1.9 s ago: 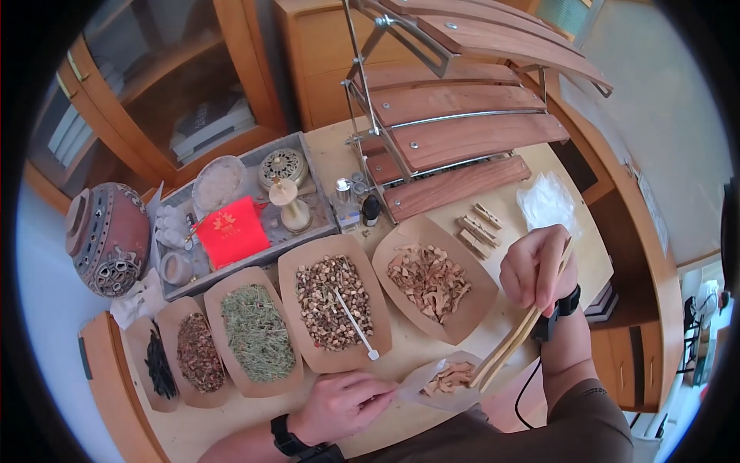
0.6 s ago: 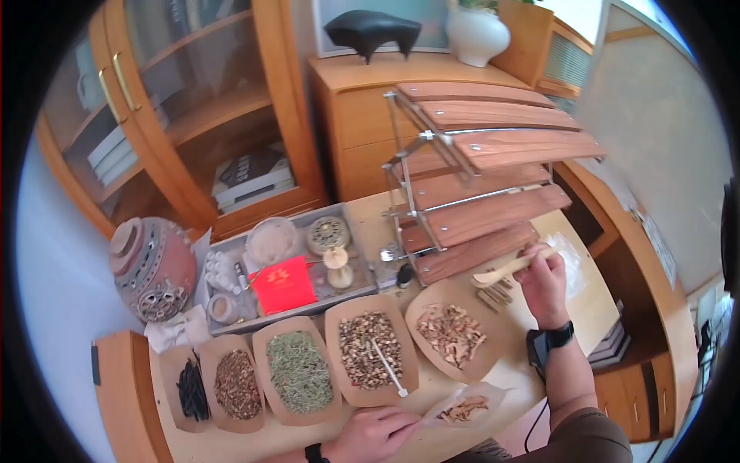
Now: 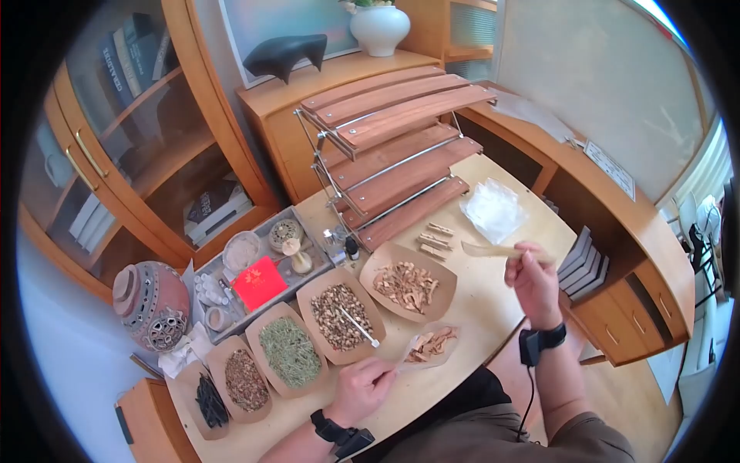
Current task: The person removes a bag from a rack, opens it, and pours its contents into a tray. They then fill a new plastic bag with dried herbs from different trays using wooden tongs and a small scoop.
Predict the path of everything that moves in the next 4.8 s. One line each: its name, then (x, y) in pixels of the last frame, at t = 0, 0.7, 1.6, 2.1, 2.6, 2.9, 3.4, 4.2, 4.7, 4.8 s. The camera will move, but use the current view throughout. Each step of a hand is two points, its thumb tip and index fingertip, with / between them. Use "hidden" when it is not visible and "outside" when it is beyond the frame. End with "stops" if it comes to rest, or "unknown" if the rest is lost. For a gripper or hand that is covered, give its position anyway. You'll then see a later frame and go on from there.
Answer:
wooden tongs: (504, 251) (461, 354) (430, 319) (417, 313) (369, 347) (396, 347) (453, 298) (452, 280) stops
translucent bag of herb slices: (430, 346) (413, 397) (366, 403) (368, 404) stops
small white scoop: (358, 325) (358, 325) (358, 325) (358, 325) (358, 325) (358, 325) (358, 325) (358, 325) (386, 333) (386, 333)
paper tray of diced brown and cream herbs: (341, 316) (341, 316) (341, 316) (341, 316) (345, 317) (363, 324) stops
left hand: (395, 372)/(393, 369) (380, 417)/(380, 414) (344, 423)/(342, 406) (345, 422)/(341, 408) stops
right hand: (524, 251)/(514, 244) (476, 392)/(458, 362) (435, 343)/(431, 332) (428, 333)/(420, 322) (395, 350)/(380, 348) (423, 353)/(406, 351) (451, 301)/(443, 290) (474, 302)/(471, 277) (397, 356)/(388, 337) (396, 355)/(386, 336)

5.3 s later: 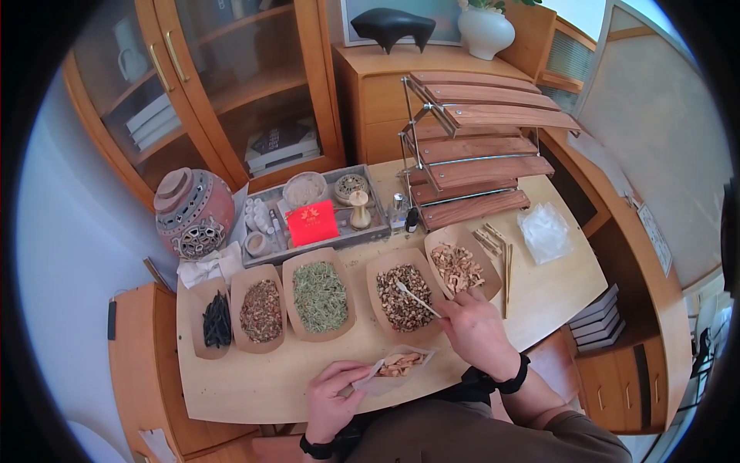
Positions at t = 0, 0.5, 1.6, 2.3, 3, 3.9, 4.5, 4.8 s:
translucent bag of herb slices: (395, 368) (401, 369) (432, 364) stops
small white scoop: (421, 301) (432, 282) (424, 231) (407, 253) (401, 265) (410, 242) (403, 249) (406, 266)
left hand: (363, 386)/(367, 367) (367, 384)/(373, 367) (401, 370)/(409, 356) (398, 370)/(407, 355) stops
right hand: (445, 321)/(442, 310) (461, 298)/(462, 295) (418, 238)/(411, 234) (399, 258)/(395, 254) (395, 266)/(389, 263) (409, 235)/(403, 232) (402, 238)/(398, 236) (401, 258)/(395, 257)

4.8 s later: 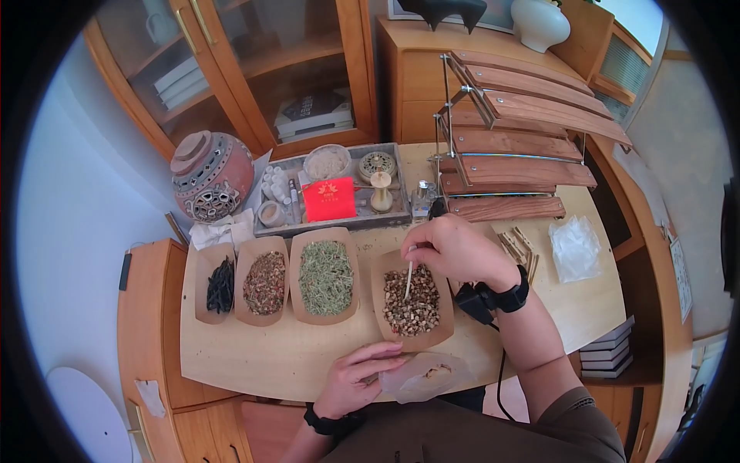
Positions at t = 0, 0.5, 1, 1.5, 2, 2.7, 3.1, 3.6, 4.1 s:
translucent bag of herb slices: (425, 376) (425, 377) (427, 375) (426, 376) (426, 376) (401, 396) (395, 403) (392, 406) (387, 406)
small white scoop: (409, 274) (430, 249) (417, 265) (399, 266) (389, 289) (424, 337) (428, 334) (422, 323) (340, 351)
left hand: (386, 371)/(403, 360) (385, 371)/(403, 359) (391, 371)/(403, 361) (384, 372)/(402, 360) (395, 371)/(402, 361) (360, 389)/(374, 382) (358, 393)/(369, 386) stops
right hand: (415, 254)/(409, 252) (437, 225)/(435, 223) (427, 244)/(421, 243) (404, 248)/(399, 243) (394, 272)/(390, 267) (459, 350)/(451, 344) (456, 354)/(451, 350) (453, 345)/(446, 339) (376, 360)/(370, 355)

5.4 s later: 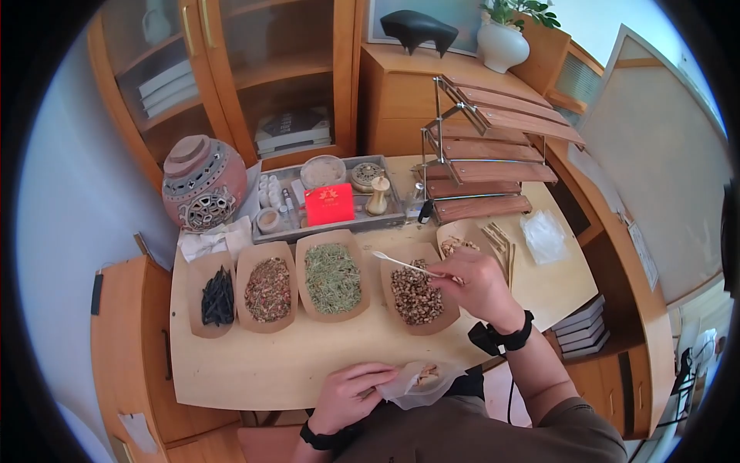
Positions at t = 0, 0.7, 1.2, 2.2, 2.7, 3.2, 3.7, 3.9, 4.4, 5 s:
small white scoop: (407, 265) (436, 308) (448, 285) (451, 284) (444, 281) (443, 285) (440, 294) (441, 293) (443, 273) (438, 271)
right hand: (438, 286)/(435, 271) (464, 313)/(463, 309) (470, 292)/(469, 287) (469, 290)/(468, 285) (467, 291)/(467, 286) (465, 291)/(465, 287) (464, 299)/(464, 297) (467, 298)/(466, 295) (467, 282)/(465, 277) (462, 278)/(461, 273)

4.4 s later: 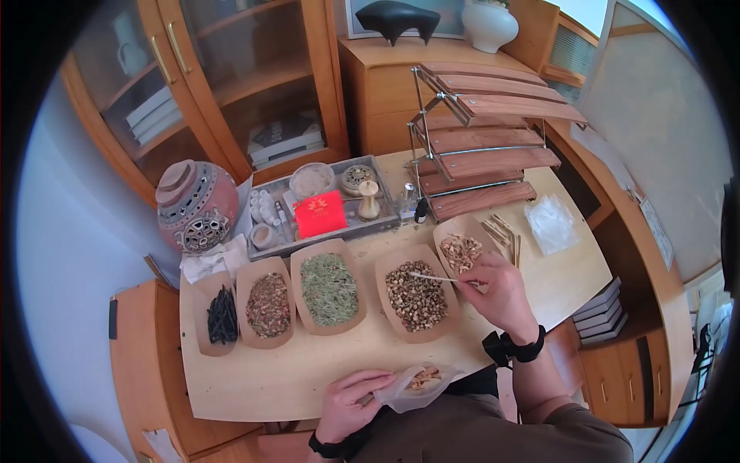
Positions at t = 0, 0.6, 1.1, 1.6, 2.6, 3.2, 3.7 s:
small white scoop: (439, 278) (434, 275) (428, 282) (458, 296) (428, 275) (437, 281) (432, 271)
right hand: (465, 285)/(463, 280) (460, 281)/(459, 276) (453, 289)/(452, 283) (483, 299)/(481, 296) (455, 282)/(454, 280) (463, 288)/(462, 285) (458, 280)/(457, 276)

